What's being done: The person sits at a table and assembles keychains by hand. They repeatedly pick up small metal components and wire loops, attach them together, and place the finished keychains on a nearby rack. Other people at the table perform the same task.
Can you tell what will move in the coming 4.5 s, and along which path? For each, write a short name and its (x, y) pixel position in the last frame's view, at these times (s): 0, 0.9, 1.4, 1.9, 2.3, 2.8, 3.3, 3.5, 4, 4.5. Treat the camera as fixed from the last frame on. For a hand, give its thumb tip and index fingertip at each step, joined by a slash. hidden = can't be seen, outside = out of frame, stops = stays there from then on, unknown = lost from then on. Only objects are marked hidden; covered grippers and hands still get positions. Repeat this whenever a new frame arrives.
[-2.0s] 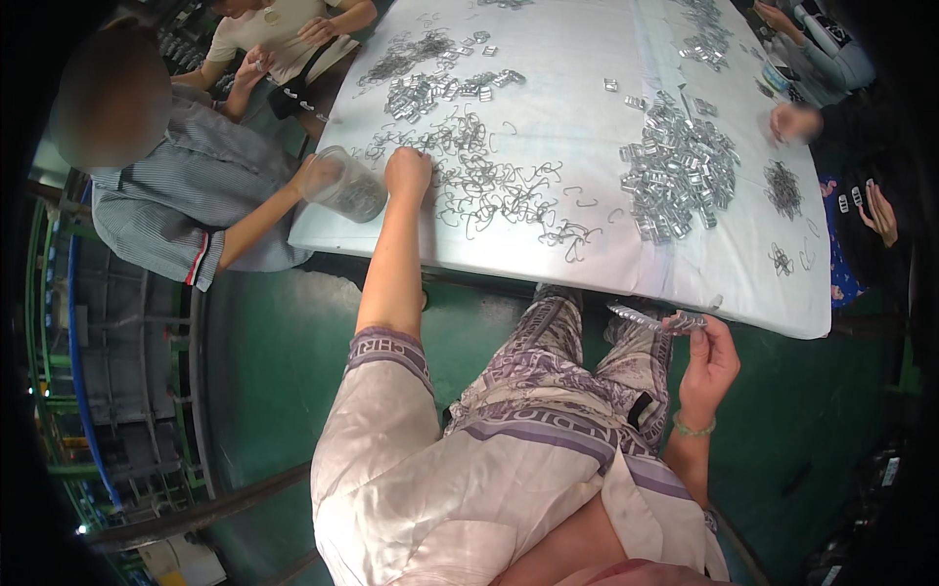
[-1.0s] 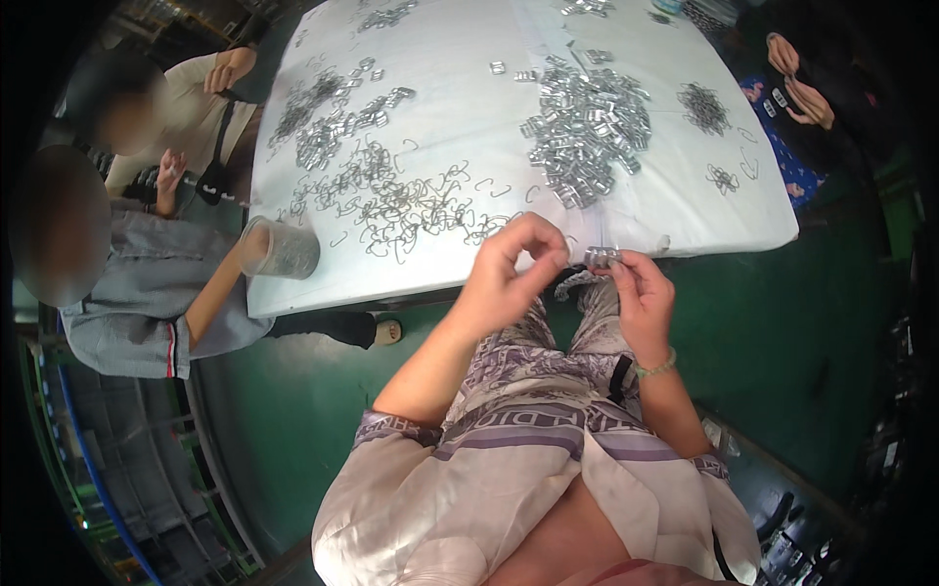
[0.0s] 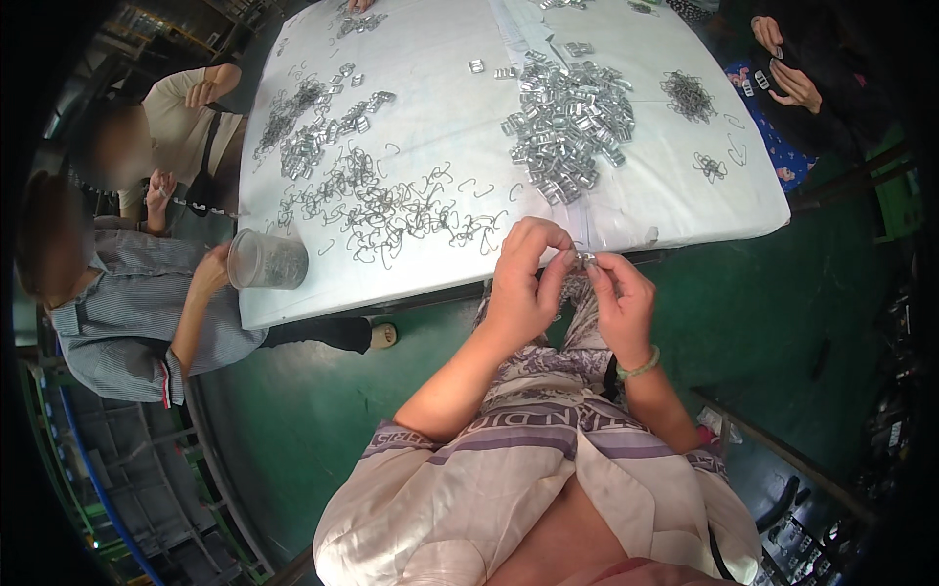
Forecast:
long chain of metal buckles and hooks: (582, 262) (570, 276) (580, 279) (579, 258) (587, 263) (578, 285) (593, 272) (597, 275) (582, 294) (587, 265)
silver metal buckle: hidden (621, 165) (628, 181) (585, 229) (584, 237) (618, 254) (634, 257) (646, 259) (627, 268) (613, 249)
left hand: (565, 256)/(565, 247) (555, 271)/(557, 265) (568, 274)/(567, 268) (568, 254)/(565, 250) (576, 266)/(574, 264) (417, 232)/(418, 225) (328, 213)/(330, 212) (331, 214)/(334, 214) (335, 217)/(334, 217) (518, 244)/(517, 240)
right hand: (591, 268)/(591, 260) (611, 174)/(620, 158) (625, 177)/(636, 173) (598, 238)/(599, 236) (600, 245)/(601, 238) (628, 258)/(626, 250) (647, 263)/(646, 253) (657, 265)/(656, 255) (638, 271)/(637, 262) (625, 258)/(626, 252)

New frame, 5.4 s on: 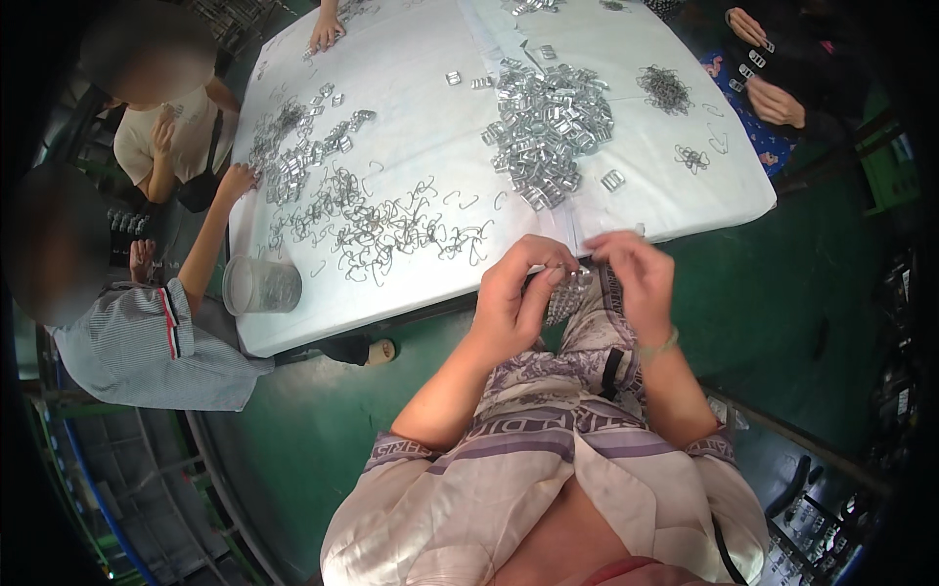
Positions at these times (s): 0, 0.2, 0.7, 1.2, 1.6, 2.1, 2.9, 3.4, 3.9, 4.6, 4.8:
long chain of metal buckles and hooks: (566, 290) (572, 293) (547, 285) (609, 277) (609, 261) (629, 284) (616, 287) (608, 289) (612, 280) (595, 265) (593, 266)
silver metal buckle: (612, 180) (616, 182) (615, 225) (605, 262) (595, 260) (603, 288) (613, 283) (619, 279) (623, 269) (605, 260) (602, 265)
left hand: (556, 270)/(561, 265) (556, 280)/(563, 275) (561, 269)/(565, 264) (578, 279)/(581, 272) (578, 285)/(578, 277) (576, 305)/(574, 292) (318, 214)/(322, 213) (332, 204)/(334, 209) (361, 200)/(359, 202) (580, 257)/(576, 249) (590, 249)/(588, 242)
right hand: (604, 243)/(600, 238) (618, 188)/(623, 177) (620, 208)/(613, 217) (604, 266)/(599, 253) (609, 269)/(606, 226) (607, 292)/(613, 270) unknown

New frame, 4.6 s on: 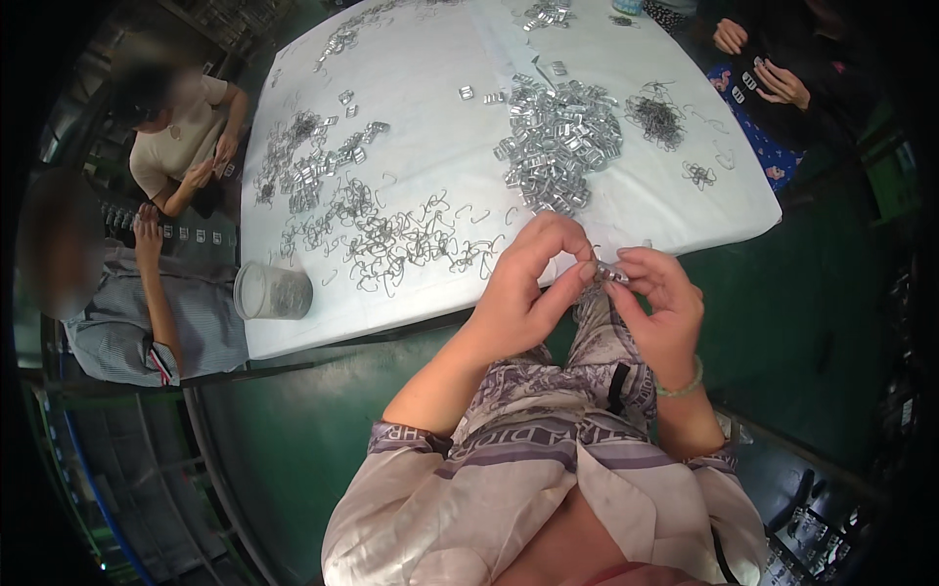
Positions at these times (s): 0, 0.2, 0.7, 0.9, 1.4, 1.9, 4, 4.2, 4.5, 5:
long chain of metal buckles and hooks: (602, 280) (600, 281) (607, 283) (641, 289) (784, 322) (843, 496) hidden outside outside outside
silver metal buckle: (610, 274) (607, 279) (641, 283) (715, 285) (904, 385) hidden hidden hidden hidden hidden
thin wire hook: (593, 258) (600, 253) (654, 269) (744, 279) hidden hidden hidden hidden hidden hidden
left hand: (586, 271)/(582, 263) (595, 264)/(593, 256) (624, 280)/(630, 261) (594, 263)/(595, 248) (557, 244)/(556, 237) (553, 239)/(553, 236) (553, 239)/(549, 237) stops
right hand: (614, 283)/(623, 248) (609, 286)/(617, 252) (651, 283)/(662, 267) (722, 288)/(736, 281) unknown

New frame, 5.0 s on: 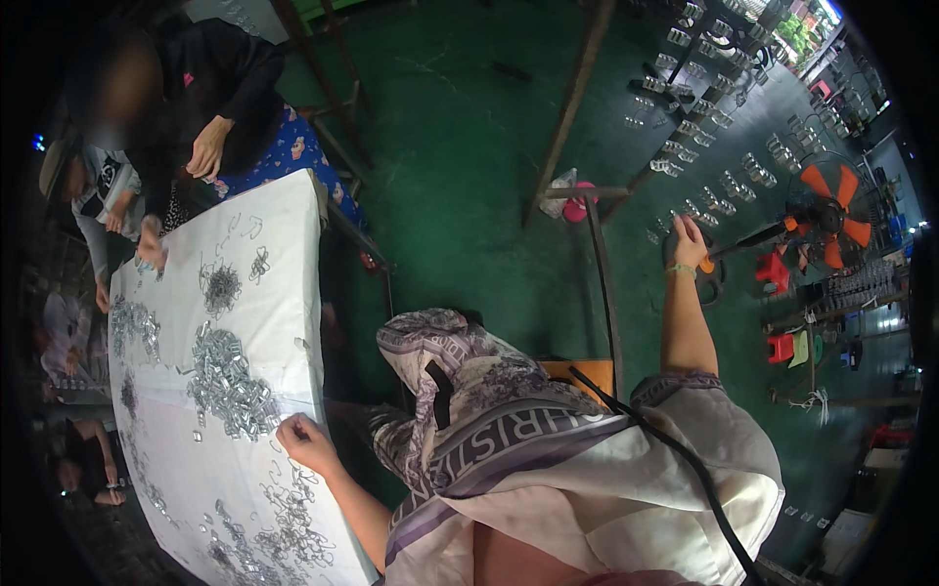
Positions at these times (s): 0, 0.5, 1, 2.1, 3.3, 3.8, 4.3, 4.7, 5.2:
short chain of metal buckles and hooks: hidden hidden hidden (324, 397) (320, 438) (305, 442) (305, 436) (321, 443) (331, 434)
silver metal buckle: hidden hidden hidden hidden (269, 389) (291, 434) (295, 434) (309, 428) (319, 420)
left hand: (300, 416)/(300, 420) (301, 417)/(301, 419) (301, 417)/(301, 420) (325, 410)/(310, 407) (321, 444)/(316, 446) (302, 450)/(301, 450) (313, 448)/(308, 448) (302, 487)/(300, 483) (289, 485)/(289, 485)
right hand: (675, 218)/(683, 213) (666, 217)/(671, 213) (659, 219)/(660, 214) (336, 393)/(328, 393) (261, 385)/(258, 383) (295, 430)/(287, 417) (300, 429)/(287, 418) (312, 425)/(297, 418) (326, 417)/(311, 410)

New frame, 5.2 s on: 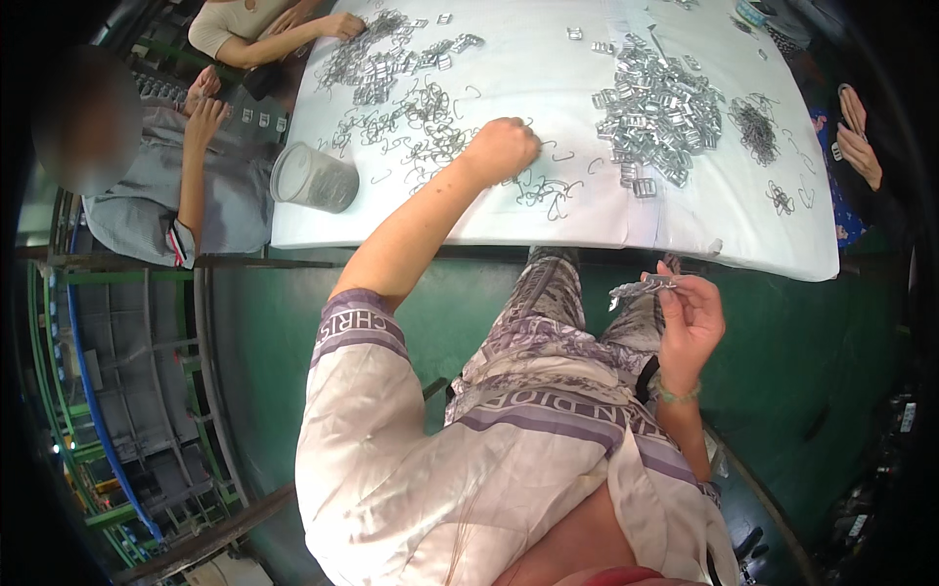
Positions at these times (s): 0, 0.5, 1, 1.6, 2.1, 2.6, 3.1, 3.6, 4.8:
short chain of metal buckles and hooks: (638, 290) (639, 272) (647, 280) (640, 290) (640, 268) (640, 274) (628, 290) (615, 313) (619, 283)
silver metal buckle: (659, 283) (645, 270) (653, 277) hidden hidden hidden hidden hidden hidden
silver metal buckle: (644, 188) (644, 188) (644, 188) (644, 188) (667, 244) (650, 265) (645, 296) (637, 312) (636, 291)
left hand: (525, 151)/(524, 151) (617, 232)/(620, 230) (639, 268)/(644, 267) (624, 276)/(631, 274) (626, 255)/(629, 253) (631, 276)/(631, 269) (563, 221)/(567, 214) (539, 157)/(541, 149) (453, 91)/(449, 90)
right hand: (661, 292)/(673, 279) (654, 282)/(667, 266) (651, 286)/(660, 273) (637, 204)/(651, 183) (661, 253)/(661, 266) (659, 275)/(663, 269) (654, 304)/(657, 293) (652, 320)/(654, 310) (647, 305)/(651, 297)

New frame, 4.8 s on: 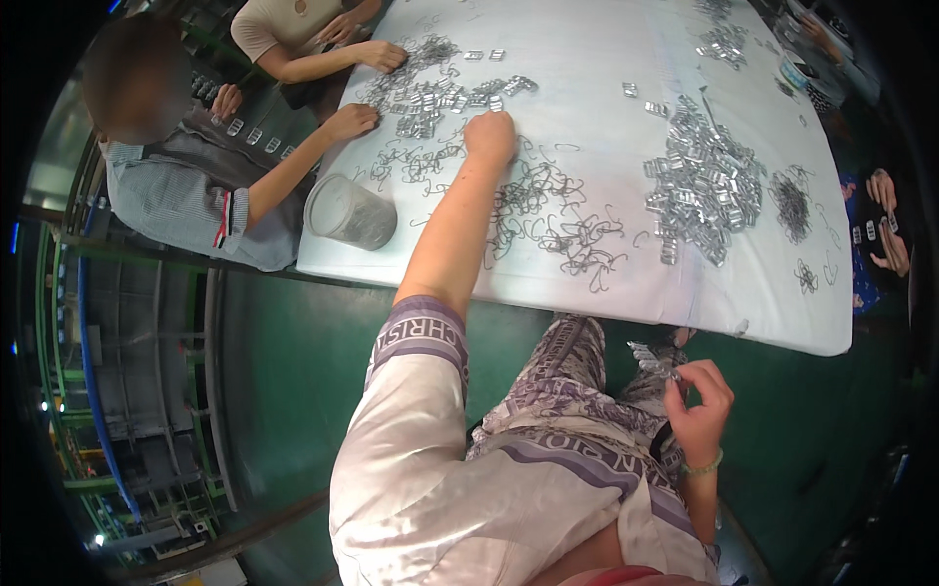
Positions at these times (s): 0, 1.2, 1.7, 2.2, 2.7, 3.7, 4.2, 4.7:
short chain of metal buckles and hooks: (651, 360) (682, 370) (674, 365) (677, 357) (685, 343) (671, 362) (683, 382) (693, 363)
silver metal buckle: (668, 372) (692, 369) hidden hidden hidden hidden hidden hidden
silver metal buckle: hidden hidden (714, 252) (733, 256) (695, 321) (707, 376) (707, 383) (704, 365)
left hand: (502, 135)/(497, 132) (674, 357)/(680, 354) (662, 357)/(667, 354) (671, 347)/(675, 342) (675, 337)/(673, 330) (460, 142)/(461, 139) (461, 118)/(460, 119) (675, 354)/(679, 352)
right hand: (674, 383)/(679, 377) (683, 376)/(692, 369) (709, 262)/(724, 246) (744, 262)/(737, 266) (703, 339)/(701, 338) (720, 380)/(716, 369) (717, 387)/(714, 378) (708, 374)/(710, 365)

